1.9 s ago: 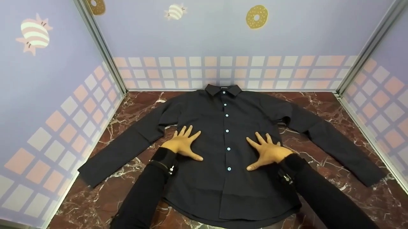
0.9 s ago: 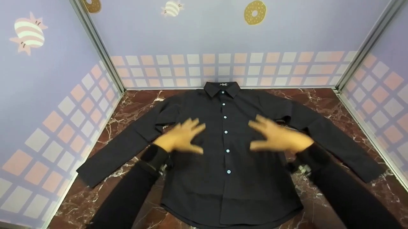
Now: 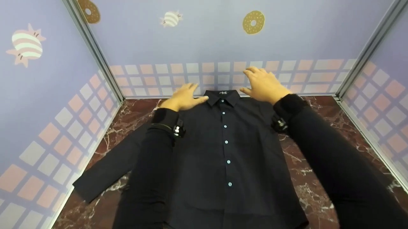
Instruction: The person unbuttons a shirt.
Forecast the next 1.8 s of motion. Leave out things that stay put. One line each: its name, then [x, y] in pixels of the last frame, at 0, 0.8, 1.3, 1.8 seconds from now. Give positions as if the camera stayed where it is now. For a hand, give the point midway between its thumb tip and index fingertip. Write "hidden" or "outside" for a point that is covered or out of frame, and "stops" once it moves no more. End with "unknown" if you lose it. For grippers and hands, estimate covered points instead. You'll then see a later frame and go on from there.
left hand: [200, 88] [217, 100] [219, 96] unknown
right hand: [240, 78] [225, 95] [221, 96] unknown

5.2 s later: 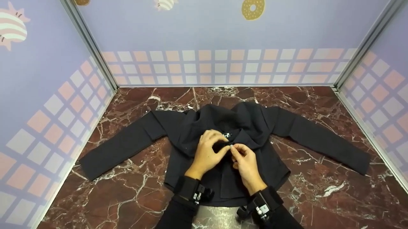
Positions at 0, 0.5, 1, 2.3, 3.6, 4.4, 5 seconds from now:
left hand: [226, 141] [226, 143] [225, 143] [227, 144] [227, 143] [219, 142] [198, 123]
right hand: [229, 145] [229, 145] [227, 146] [227, 149] [229, 146] [240, 141] [239, 133]

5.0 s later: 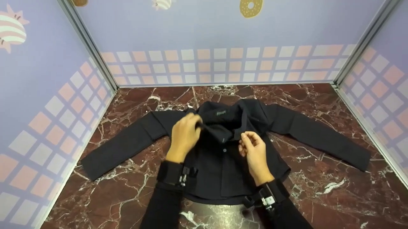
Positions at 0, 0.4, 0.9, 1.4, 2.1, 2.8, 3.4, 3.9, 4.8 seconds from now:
left hand: [197, 122] [201, 99] [225, 125] [221, 126] [222, 138] [222, 139] [221, 138] [223, 139] [216, 133]
right hand: [238, 131] [239, 111] [238, 113] [234, 127] [225, 139] [226, 140] [228, 140] [227, 141] [231, 137]

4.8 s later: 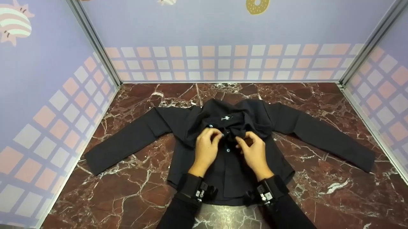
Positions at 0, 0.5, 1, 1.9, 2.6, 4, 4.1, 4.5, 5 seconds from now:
black button-up shirt: [228, 151] [227, 143] [227, 142] [228, 143] [228, 144] [228, 148] stops
left hand: [219, 131] [213, 95] [220, 105] [222, 100] [221, 102] [223, 134] stops
right hand: [235, 135] [233, 100] [234, 91] [230, 100] [230, 105] [227, 134] stops

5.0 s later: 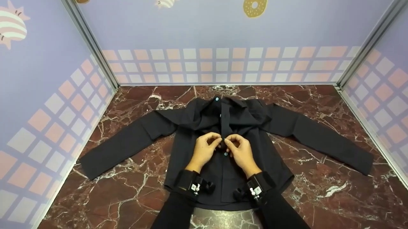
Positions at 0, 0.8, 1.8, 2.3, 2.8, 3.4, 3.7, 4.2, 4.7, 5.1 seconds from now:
left hand: [219, 135] [219, 135] [210, 115] [217, 112] [219, 118] [222, 138] stops
right hand: [224, 137] [223, 138] [232, 118] [229, 97] [229, 108] [225, 139] stops

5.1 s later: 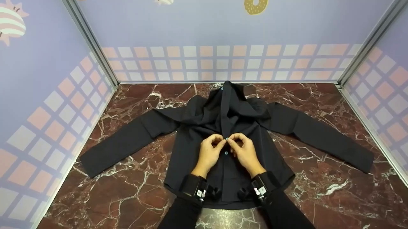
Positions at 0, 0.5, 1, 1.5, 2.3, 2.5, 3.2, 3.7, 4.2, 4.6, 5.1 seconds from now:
left hand: [223, 136] [223, 137] [221, 136] [221, 136] [222, 137] [222, 135] [223, 136] [217, 132] [219, 113] [222, 124] [222, 130]
right hand: [226, 137] [227, 137] [225, 139] [226, 139] [226, 138] [227, 138] [226, 139] [235, 133] [235, 112] [230, 108] [230, 129]

